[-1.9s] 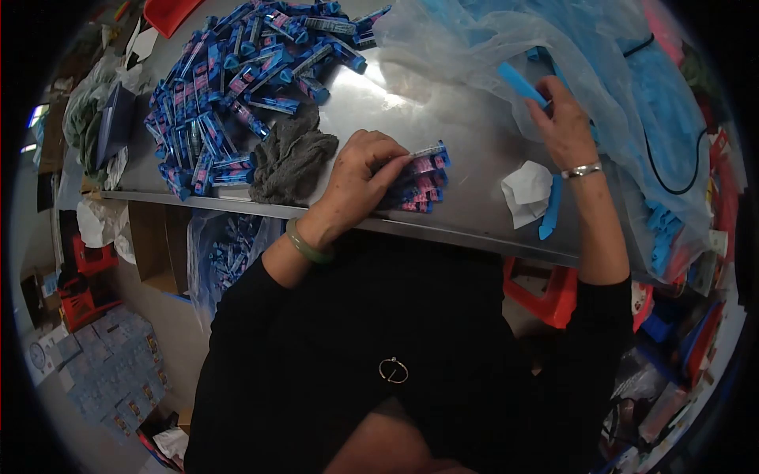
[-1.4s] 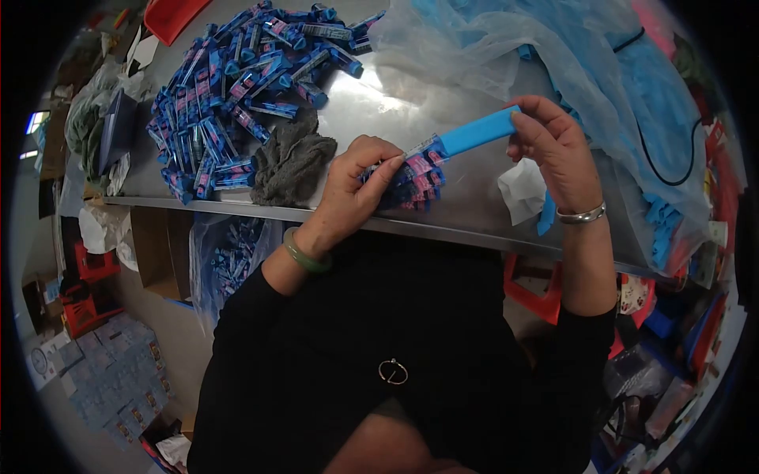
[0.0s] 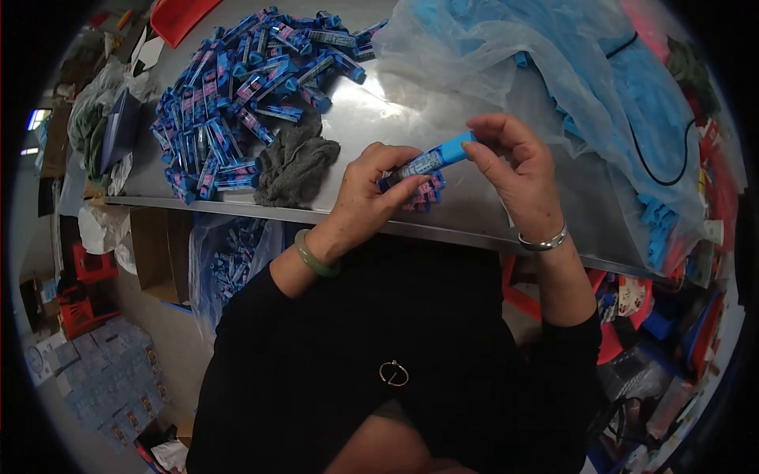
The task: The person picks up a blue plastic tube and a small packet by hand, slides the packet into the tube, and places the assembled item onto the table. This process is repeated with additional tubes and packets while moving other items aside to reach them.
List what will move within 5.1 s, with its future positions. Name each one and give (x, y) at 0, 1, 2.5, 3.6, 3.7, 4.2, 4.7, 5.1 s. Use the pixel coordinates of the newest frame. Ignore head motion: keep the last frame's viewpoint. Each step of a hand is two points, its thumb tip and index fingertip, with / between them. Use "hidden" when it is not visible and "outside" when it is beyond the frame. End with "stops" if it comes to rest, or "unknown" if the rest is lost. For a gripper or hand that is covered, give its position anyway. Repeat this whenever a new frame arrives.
blue plastic tube: (436, 156) (431, 177) hidden hidden hidden hidden hidden hidden
blue and pink printed sleeve packet: (414, 168) (429, 181) hidden hidden hidden hidden hidden hidden
blue plastic tube: hidden hidden (565, 116) (485, 128) (478, 137) (476, 136) (473, 143) (461, 141)
blue and pink printed sleeve packet: hidden hidden (414, 173) (420, 162) stops
left hand: (419, 178)/(418, 155) (417, 159)/(451, 178) (406, 178)/(401, 173) (408, 172)/(410, 166) (408, 172)/(410, 165) (401, 168)/(407, 160) stops
right hand: (465, 152)/(466, 133) (420, 219)/(445, 141) (577, 128)/(577, 124) (524, 108)/(512, 95) (514, 109)/(504, 102) (514, 104)/(504, 106) (499, 111)/(498, 113) (489, 120)/(482, 116)

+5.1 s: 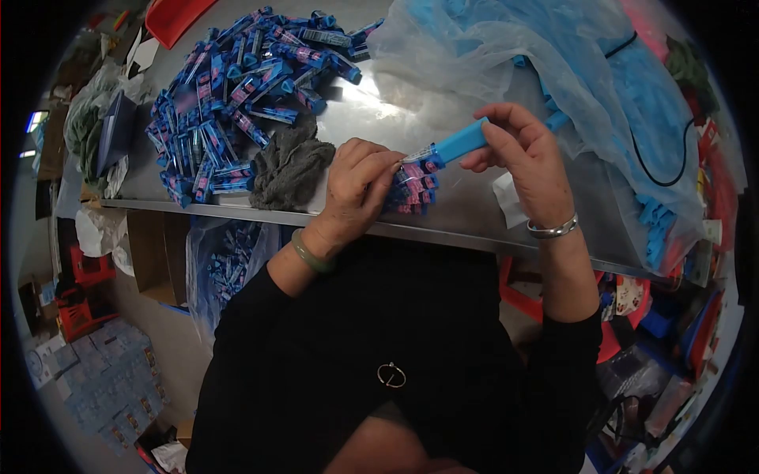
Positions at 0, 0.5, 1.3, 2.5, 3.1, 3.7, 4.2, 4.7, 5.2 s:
blue plastic tube: (458, 143) (432, 166) (425, 179) (379, 113) hidden hidden hidden hidden hidden
blue and pink printed sleeve packet: (410, 164) (420, 179) (422, 182) (378, 116) hidden hidden hidden hidden hidden
blue plastic tube: (557, 120) (557, 120) (557, 120) (557, 120) (554, 124) (535, 147) (479, 136) (462, 155) (428, 164)
left hand: (393, 168)/(402, 158) (424, 179)/(435, 177) (424, 173)/(439, 169) (381, 120)/(388, 111) (387, 162)/(377, 146) (397, 173)/(396, 169) (397, 171)/(397, 167) (399, 184)/(403, 179) (412, 187)/(422, 179)
right hand: (485, 122)/(479, 118) (443, 173)/(451, 142) (419, 216)/(436, 144) (455, 186)/(483, 113) (566, 122)/(560, 110) (529, 125)/(543, 100) (483, 144)/(481, 128) (470, 142)/(467, 138) (447, 167)/(445, 141)

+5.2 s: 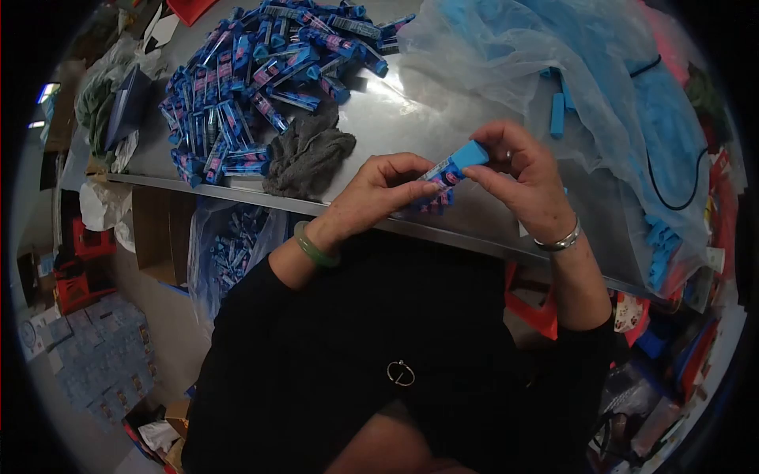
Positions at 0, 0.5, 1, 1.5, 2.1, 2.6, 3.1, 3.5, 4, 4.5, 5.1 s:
blue plastic tube: (457, 166) (447, 180) (444, 176) (440, 180) (404, 136) hidden hidden hidden hidden hidden hidden
blue and pink printed sleeve packet: (434, 181) (437, 189) (442, 180) (439, 182) (406, 137) hidden hidden hidden hidden hidden hidden
blue plastic tube: (557, 115) (557, 115) (557, 115) (557, 115) (557, 115) (557, 115) (562, 112) (554, 116) (557, 121) (508, 166) (498, 179)
blue and pink printed sleeve packet: hidden hidden hidden hidden hidden (411, 181) (425, 181) (425, 179) (424, 161) (435, 175) (431, 181)
left hand: (435, 187)/(445, 180) (431, 188)/(446, 187) (439, 184)/(449, 173) (433, 173)/(450, 173) (409, 147)/(415, 132) (228, 24)/(211, 14) (421, 190)/(421, 173) (416, 180)/(413, 178) (411, 168)/(413, 161) (424, 182)/(428, 176) (425, 188)/(433, 183)
right hand: (472, 171)/(473, 144) (475, 175)/(460, 142) (461, 171)/(470, 151) (431, 214)/(464, 140) (513, 152)/(542, 115) (571, 116)/(577, 113) (551, 119)/(571, 117) (556, 130)/(566, 124) (562, 128)/(572, 116) (532, 138)/(521, 124) (527, 141)/(513, 127)

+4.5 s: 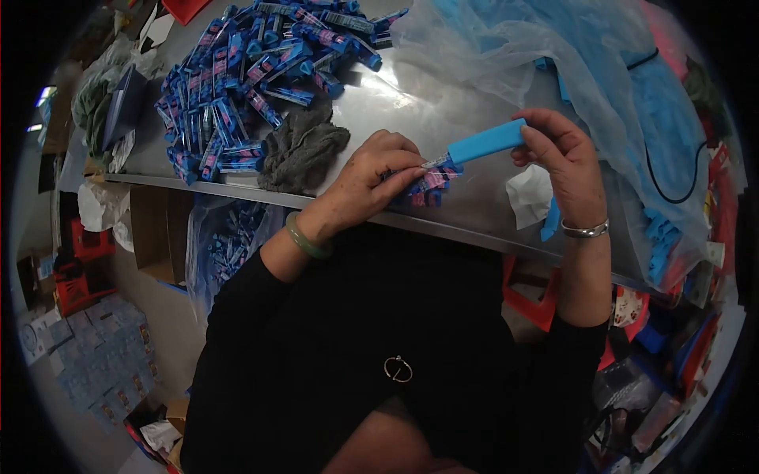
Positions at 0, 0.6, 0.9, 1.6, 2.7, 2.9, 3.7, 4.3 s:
blue plastic tube: (487, 141) (476, 155) (462, 159) (442, 165) hidden hidden hidden hidden
blue plastic tube: hidden hidden hidden hidden (555, 76) (548, 90) (528, 122) (475, 131)
left hand: (418, 174)/(422, 169) (419, 181)/(427, 175) (436, 182)/(446, 181) (436, 165)/(456, 173) (414, 181)/(412, 161) (419, 179)/(414, 161) (409, 165)/(408, 162) (417, 167)/(419, 162)
right hand: (527, 128)/(515, 115) (521, 132)/(507, 118) (496, 146)/(491, 128) (428, 212)/(463, 133) (554, 88)/(562, 64) (551, 101)/(557, 72) (533, 125)/(535, 103) (512, 109)/(495, 100)

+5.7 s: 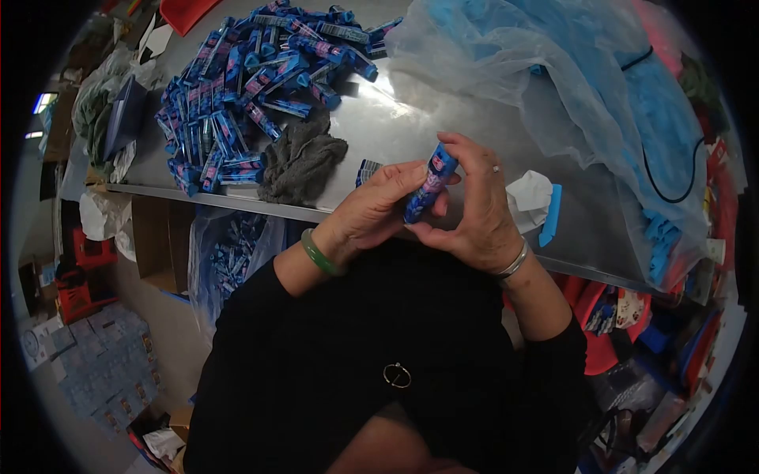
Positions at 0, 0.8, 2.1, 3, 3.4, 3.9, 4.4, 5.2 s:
blue plastic tube: hidden (564, 84) (535, 102) (485, 132) (480, 136) (436, 167) (425, 185) hidden
blue and pink printed sleeve packet: hidden (409, 174) (419, 168) (427, 164) (426, 164) (426, 184) (423, 190) hidden
left hand: (425, 164)/(456, 175) (223, 43)/(211, 23) (412, 175)/(410, 174) (412, 176)/(417, 168) (409, 172)/(417, 163) (434, 170)/(447, 172) (421, 158)/(447, 171) (311, 54)/(303, 34)
right hand: (422, 222)/(446, 146) (556, 98)/(561, 85) (534, 108)/(536, 89) (525, 113)/(508, 104) (510, 120)/(497, 108) (434, 207)/(450, 140) (421, 226)/(436, 145) (537, 71)/(543, 61)

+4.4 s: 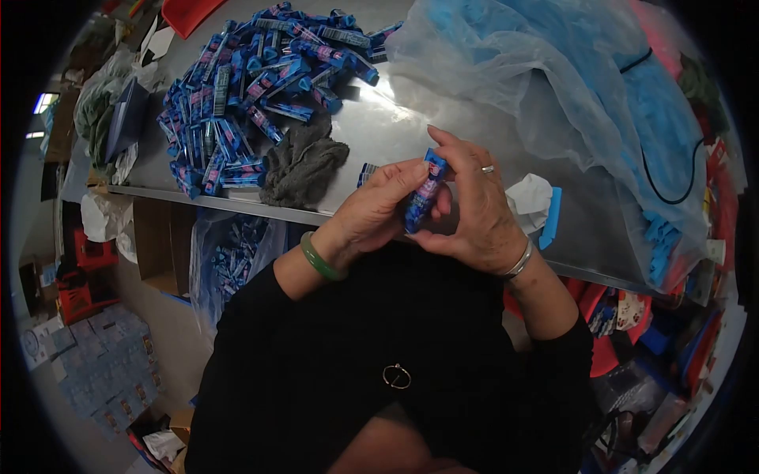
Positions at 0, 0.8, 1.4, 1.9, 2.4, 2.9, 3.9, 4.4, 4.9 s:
blue plastic tube: hidden hidden hidden (540, 122) (537, 120) (504, 199) (446, 280) (440, 290) (424, 239)
blue and pink printed sleeve packet: hidden (424, 169) (424, 167) (427, 168) (407, 183) (428, 246) (409, 326) (409, 339) (421, 259)
left hand: (421, 162)/(447, 175) (313, 59)/(304, 39) (420, 178)/(410, 157) (428, 169)/(415, 165) (395, 190)/(399, 195) (404, 244)/(406, 237) (421, 303)/(439, 287) (418, 307)/(448, 291) (429, 234)/(446, 227)
right hand: (421, 230)/(436, 149) (536, 74)/(543, 64) (296, 65)/(289, 44) (487, 95)/(488, 82) (537, 131)/(541, 99) (568, 189)/(547, 160) (496, 278)/(489, 233) (482, 293)/(467, 263) (419, 268)/(450, 204)

